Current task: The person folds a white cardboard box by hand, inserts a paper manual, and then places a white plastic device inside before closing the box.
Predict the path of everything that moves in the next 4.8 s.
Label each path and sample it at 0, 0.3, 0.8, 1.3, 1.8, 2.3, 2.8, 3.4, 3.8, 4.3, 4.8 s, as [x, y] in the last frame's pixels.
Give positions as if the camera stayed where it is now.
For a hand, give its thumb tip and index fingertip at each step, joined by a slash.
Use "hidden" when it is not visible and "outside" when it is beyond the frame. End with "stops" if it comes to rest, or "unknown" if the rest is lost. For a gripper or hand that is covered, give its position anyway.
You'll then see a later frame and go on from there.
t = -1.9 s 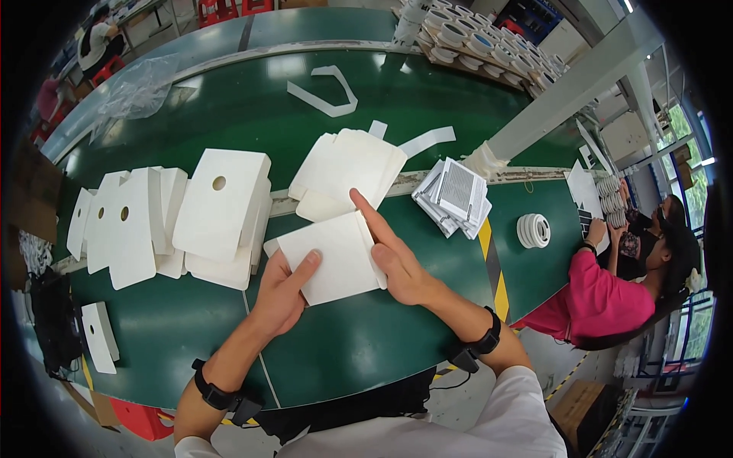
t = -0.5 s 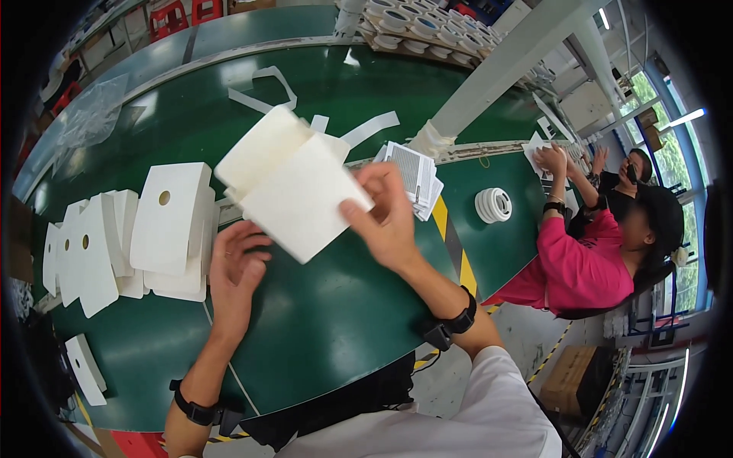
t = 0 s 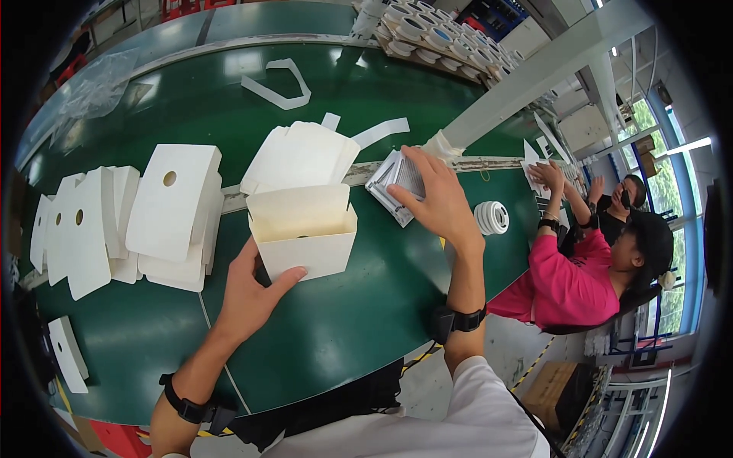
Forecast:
white cardboard box with round hole: [302, 235] [305, 238] [307, 240] [313, 242] [316, 242] [323, 255] [338, 298] [329, 263] [143, 210] stops
white cardboard box with round hole: [307, 158] [307, 158] [307, 158] [307, 158] [307, 158] [307, 158] [307, 158] [307, 158] [307, 158] [307, 158] [298, 178]
folded paper manual: [403, 179] [406, 174] [403, 167] [453, 154] [455, 163] [372, 259] hidden hidden hidden hidden hidden
left hand: [301, 270]/[285, 233] [302, 274]/[286, 234] [302, 275]/[287, 237] [305, 275]/[290, 243] [307, 274]/[292, 242] [307, 281]/[295, 249] [316, 304]/[314, 276] [316, 274]/[305, 242] [310, 272]/[311, 265] [306, 272]/[309, 268] [303, 272]/[308, 268]
right hand: [395, 186]/[407, 148] [397, 180]/[412, 140] [458, 154]/[455, 140] [503, 165]/[489, 138] [456, 148]/[442, 129] [410, 256]/[446, 246] [366, 199]/[356, 183] [358, 273]/[347, 235] [217, 234]/[181, 222] [304, 198]/[307, 167] [299, 195]/[305, 173]

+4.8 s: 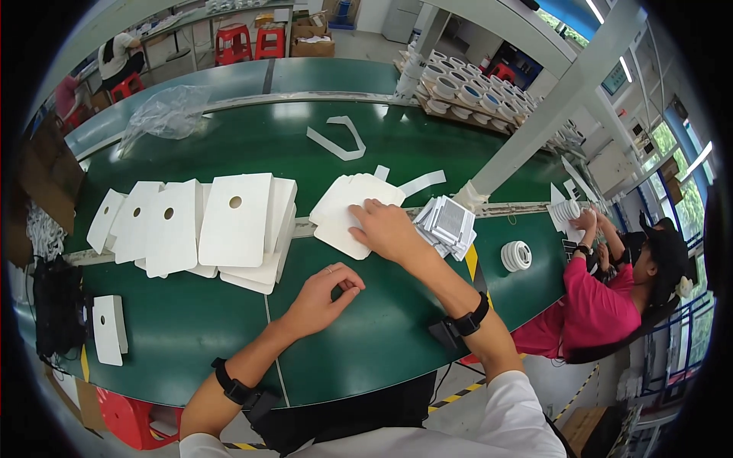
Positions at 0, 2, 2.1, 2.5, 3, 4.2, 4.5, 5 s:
white cardboard box with round hole: [357, 215] [356, 251] [356, 251] [361, 275] [360, 285] [350, 243] [345, 257] [348, 260]
left hand: [355, 291]/[360, 288] [301, 250]/[298, 224] [301, 251]/[296, 222] [309, 268]/[309, 245] [331, 270]/[333, 265] [338, 262]/[336, 251] stops
right hand: [355, 231]/[360, 214] [355, 261]/[369, 215] [354, 262]/[368, 216] [355, 256]/[363, 248] [365, 268]/[366, 228] [394, 236]/[391, 210] [382, 246]/[374, 214] [382, 253]/[368, 222]

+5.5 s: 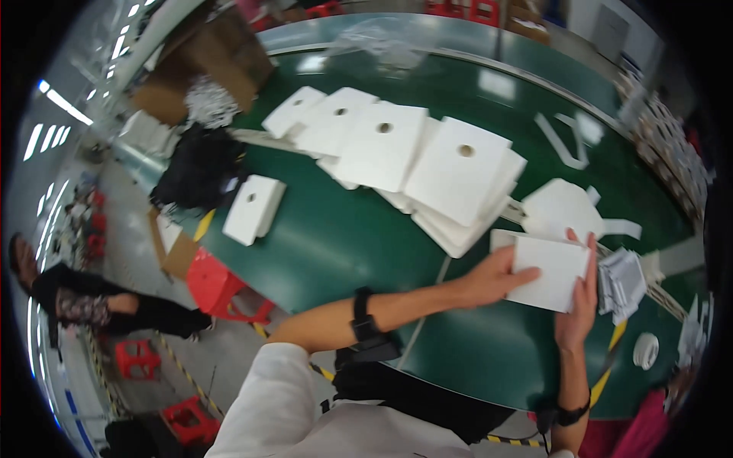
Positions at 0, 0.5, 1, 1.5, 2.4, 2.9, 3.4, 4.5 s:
white cardboard box with round hole: [545, 271] [545, 267] [546, 268] [536, 269] [529, 269] [549, 288] [555, 287] [562, 286]
folded paper manual: [623, 278] [623, 278] [623, 278] [623, 278] [629, 276] [632, 275] [641, 270] [641, 305]
left hand: [538, 272]/[545, 259] [540, 267]/[551, 247] [540, 270]/[552, 250] [537, 271]/[547, 244] [520, 280]/[523, 255] [526, 293]/[531, 270] [526, 294]/[533, 267] [533, 296]/[535, 271]
right hand: [581, 277]/[588, 233] [588, 266]/[592, 239] [587, 266]/[592, 235] [573, 271]/[582, 237] [607, 268]/[622, 251] [628, 276]/[645, 256] [658, 274]/[662, 270] [663, 303]/[663, 298]

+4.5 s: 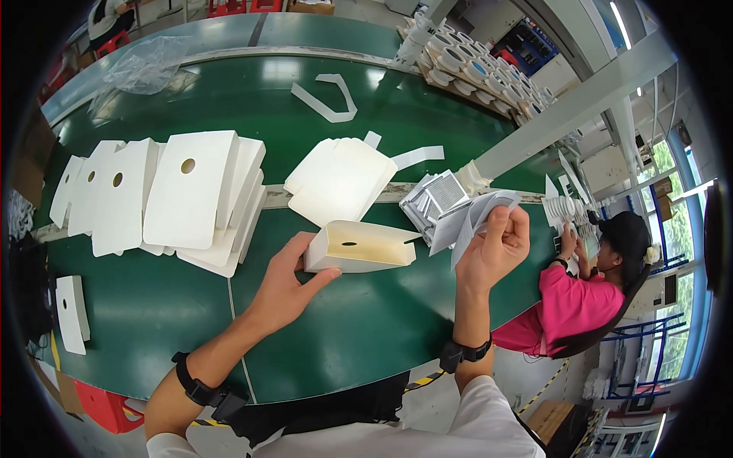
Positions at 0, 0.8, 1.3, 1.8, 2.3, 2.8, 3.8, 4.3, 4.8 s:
white cardboard box with round hole: [361, 248] [358, 261] [359, 266] [347, 255] [161, 190] stops
white cardboard box with round hole: [342, 182] [342, 182] [342, 182] [342, 182] [342, 182] [342, 182] [302, 237] [297, 266] [300, 299]
folded paper manual: [472, 223] [395, 279] hidden hidden hidden hidden hidden hidden hidden
left hand: [337, 271]/[329, 244] [331, 277]/[334, 246] [329, 278]/[332, 247] [332, 258]/[323, 229] [341, 262]/[342, 255] [338, 270]/[342, 262] [243, 226]/[311, 217] [236, 237]/[296, 231] [229, 254]/[288, 242]
right hand: [500, 210]/[499, 205] [413, 310]/[440, 304] [393, 295]/[411, 263] [370, 266]/[372, 236] [278, 183]/[244, 157] [344, 209]/[352, 171] [331, 273]/[339, 264] [324, 263]/[334, 225] [331, 290]/[342, 267]

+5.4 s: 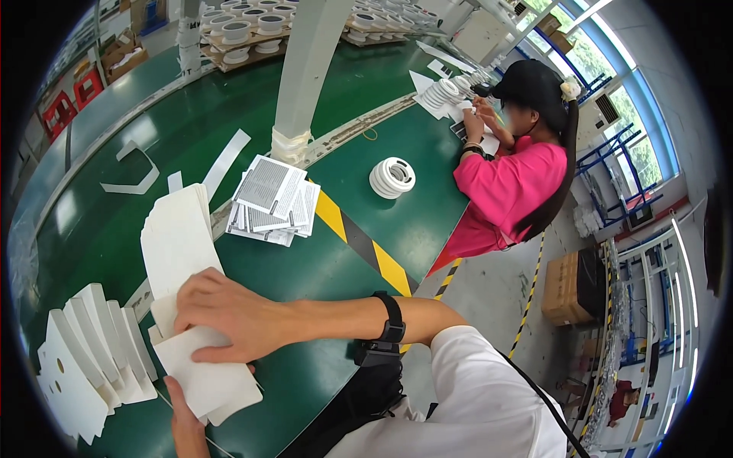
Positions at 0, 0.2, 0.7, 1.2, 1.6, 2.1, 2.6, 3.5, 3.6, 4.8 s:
white cardboard box with round hole: [204, 361] [188, 342] [191, 341] [242, 304] [233, 289] [255, 316] [220, 284] [211, 309] [211, 311] [191, 325]
left hand: [160, 374]/[184, 342] [182, 365]/[181, 328] [156, 350]/[132, 327] [173, 323]/[173, 313] [176, 324]/[178, 323] [193, 330]/[187, 322] [192, 333]/[183, 314] [181, 333]/[180, 315] [180, 333]/[179, 316] [202, 338]/[180, 325]
right hand: [204, 355]/[180, 331] [194, 330]/[172, 273] [199, 333]/[177, 309] [212, 295]/[212, 290] [214, 284]/[201, 276] [219, 298]/[191, 285] [209, 279]/[193, 236] [205, 303]/[175, 262] [204, 308]/[175, 263] [211, 278]/[197, 255]

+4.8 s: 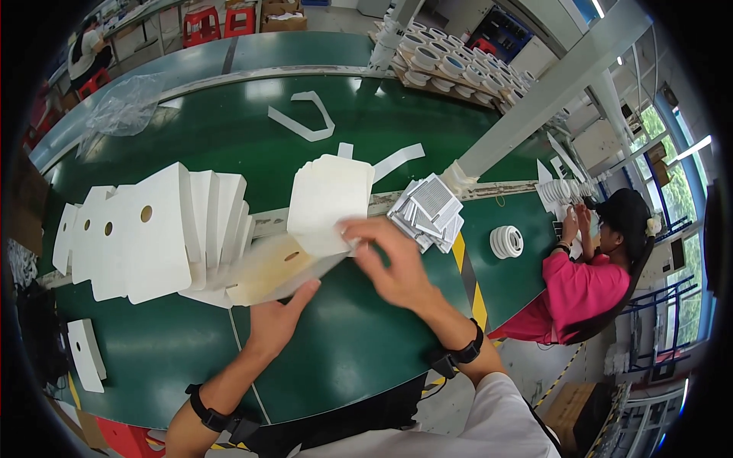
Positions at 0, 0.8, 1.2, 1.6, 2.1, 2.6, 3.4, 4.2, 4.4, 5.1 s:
white cardboard box with round hole: [284, 269] [345, 272] [318, 243] [319, 238] [319, 231] [317, 227] [351, 271] [338, 243] [298, 223] [151, 231]
folded paper manual: [433, 198] [409, 227] [397, 301] [401, 317] [368, 302] [370, 294] [385, 304] hidden hidden hidden
left hand: [311, 283]/[296, 262] [322, 283]/[312, 262] [314, 274]/[294, 246] [317, 274]/[298, 245] [318, 274]/[299, 245] [318, 274]/[298, 246] [313, 290]/[309, 261] [323, 273]/[310, 248] [318, 262]/[307, 247] [325, 270]/[322, 265]
right hand: [367, 240]/[367, 216] [470, 223]/[468, 205] [391, 276]/[381, 242] [409, 320]/[398, 279] [381, 297]/[370, 254] [386, 316]/[365, 268] [410, 295]/[422, 293] [372, 262]/[370, 227] [340, 230]/[338, 199] [337, 238]/[336, 194]

